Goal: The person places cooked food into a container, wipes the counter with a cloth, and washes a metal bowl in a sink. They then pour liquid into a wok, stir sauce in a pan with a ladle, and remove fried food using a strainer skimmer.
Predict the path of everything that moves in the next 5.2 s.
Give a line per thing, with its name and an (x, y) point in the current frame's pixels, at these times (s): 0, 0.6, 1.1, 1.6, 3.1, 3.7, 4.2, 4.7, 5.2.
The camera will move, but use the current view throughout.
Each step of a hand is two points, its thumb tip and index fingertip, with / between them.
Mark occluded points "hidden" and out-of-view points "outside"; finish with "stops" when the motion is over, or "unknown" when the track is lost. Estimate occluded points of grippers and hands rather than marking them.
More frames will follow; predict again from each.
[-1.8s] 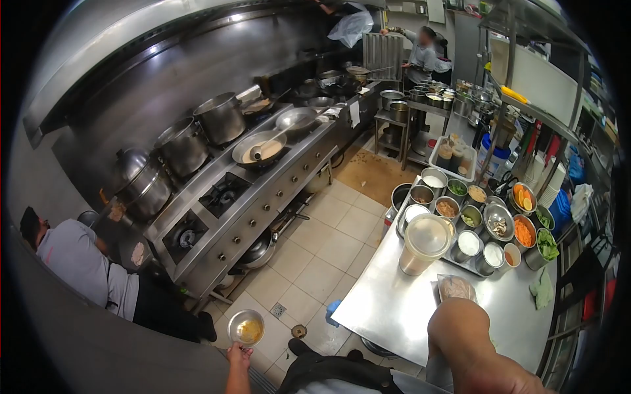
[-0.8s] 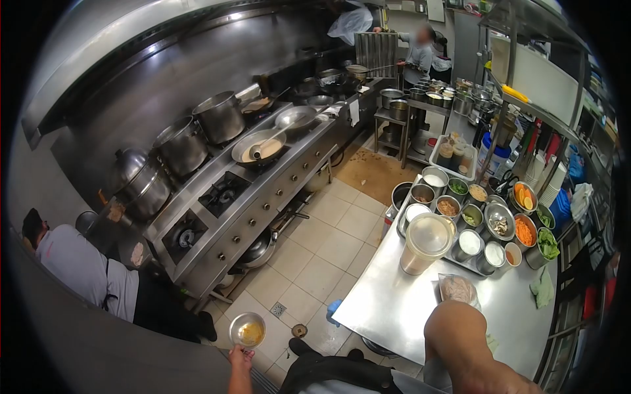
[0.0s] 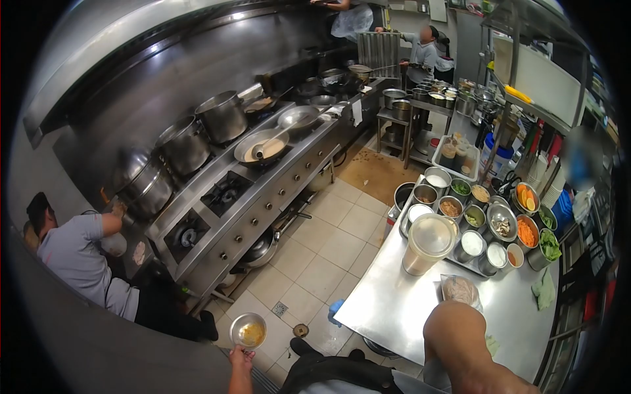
small metal bowl: (248, 330) (249, 331) (246, 334) (246, 336) (249, 337) (248, 335) (237, 334) (217, 325) (203, 316)
left hand: (241, 344)/(240, 343) (242, 344)/(240, 343) (241, 347)/(238, 348) (240, 347)/(238, 347) (243, 350)/(241, 351) (243, 348)/(242, 348) (233, 347)/(232, 348) (212, 336)/(211, 338) (198, 324)/(197, 327)

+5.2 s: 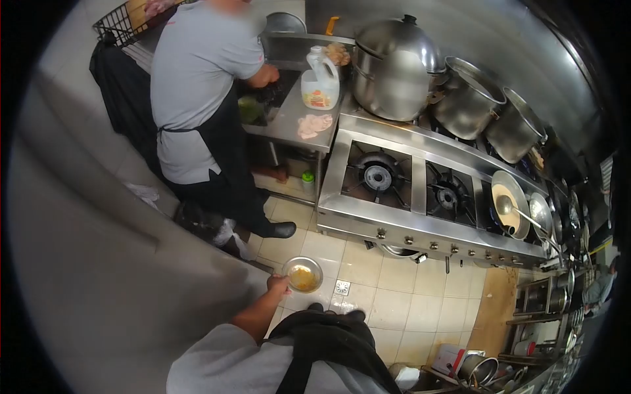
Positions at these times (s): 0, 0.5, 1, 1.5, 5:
small metal bowl: (302, 275) (288, 260) (301, 208) (293, 125) hidden
left hand: (288, 275)/(283, 275) (277, 265)/(273, 264) (290, 220)/(288, 220) (286, 139)/(284, 139) unknown
right hand: (389, 393)/(396, 390) (421, 321)/(420, 323) (431, 284)/(432, 285) (411, 265)/(412, 268) unknown

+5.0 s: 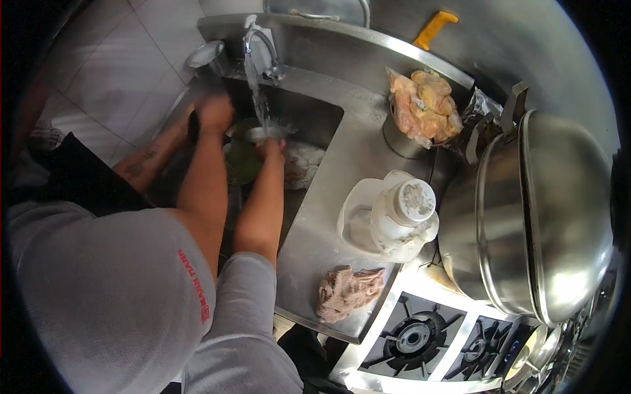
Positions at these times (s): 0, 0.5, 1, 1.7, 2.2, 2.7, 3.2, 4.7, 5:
small metal bowl: hidden hidden hidden (262, 218) (271, 225) (270, 227) (291, 283) outside outside

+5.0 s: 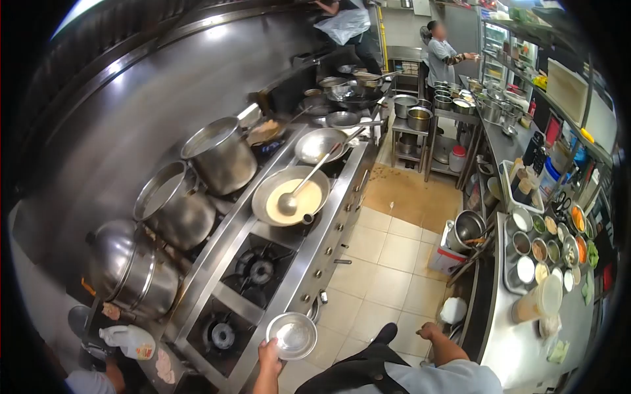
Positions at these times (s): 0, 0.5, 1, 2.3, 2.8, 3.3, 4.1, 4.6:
small metal bowl: (292, 336) (371, 238) (410, 168) (406, 103) (400, 101) (408, 129) (396, 109) (363, 84)
long metal ladle with wooden grip: hidden hidden hidden hidden hidden hidden (382, 107) (363, 78)
left hand: (276, 337)/(275, 332) (359, 235)/(356, 237) (400, 164)/(400, 165) (397, 101)/(397, 104) (393, 101)/(392, 104) (409, 129)/(407, 135) (396, 106)/(394, 110) (361, 80)/(358, 84)
right hand: (416, 330)/(422, 330) (425, 271)/(429, 271) (448, 223)/(451, 226) (424, 117)/(425, 118) (413, 120)/(412, 122) (400, 115)/(402, 116) (381, 99)/(382, 102) (375, 83)/(379, 85)

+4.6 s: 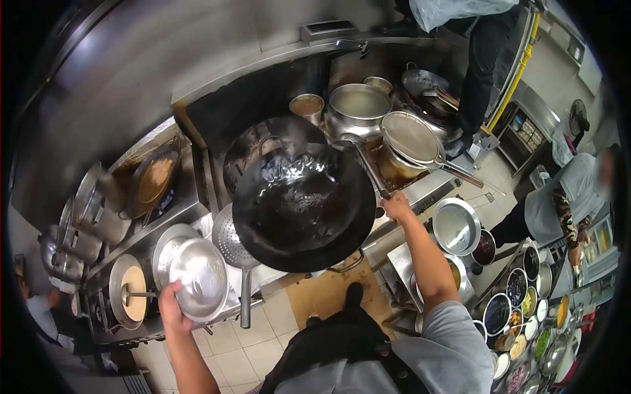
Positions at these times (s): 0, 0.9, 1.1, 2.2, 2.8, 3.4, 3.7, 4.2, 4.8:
small metal bowl: (198, 280) (339, 119) (348, 117) (344, 114) (324, 99) (335, 106) (338, 117) (330, 122) (331, 119)
long metal ladle with wooden grip: (366, 164) (390, 95) (390, 91) (386, 97) (393, 111) (371, 167) (388, 172) stops
left hand: (178, 281)/(183, 273) (327, 117)/(326, 119) (337, 116)/(338, 118) (336, 113)/(337, 112) (313, 101)/(315, 100) (321, 108)/(324, 106) (325, 120)/(322, 116) (320, 124)/(311, 124) (326, 119)/(315, 112)
right hand: (382, 198)/(388, 205) (404, 106)/(405, 108) (412, 97)/(413, 99) (420, 146)/(417, 146) (432, 179)/(426, 175) (402, 221)/(406, 208) (381, 153)/(379, 146) (332, 132)/(329, 128) (333, 131)/(331, 129)

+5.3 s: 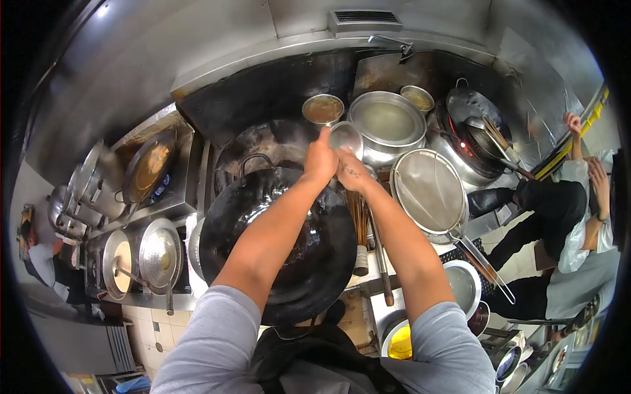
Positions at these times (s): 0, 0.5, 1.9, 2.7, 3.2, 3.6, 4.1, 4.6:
small metal bowl: (344, 142) (345, 135) outside (141, 371) (130, 365) (128, 367) (131, 357) (138, 371)
flat mesh skimmer with wire handle: (150, 167) (150, 167) (150, 167) (138, 180) (125, 182) (119, 212) (138, 271) (138, 277)
left hand: (334, 143)/(331, 130) (330, 132)/(337, 116) outside (138, 379)/(137, 376) (127, 372)/(125, 368) (124, 372)/(123, 368) (126, 361)/(125, 356) (132, 374)/(131, 370)
right hand: (337, 164)/(334, 153) (346, 173)/(334, 159) (110, 234)/(122, 230) (105, 225)/(104, 228) (98, 240)/(98, 241) (101, 279)/(102, 280) (143, 339)/(144, 338) (169, 352)/(174, 355)

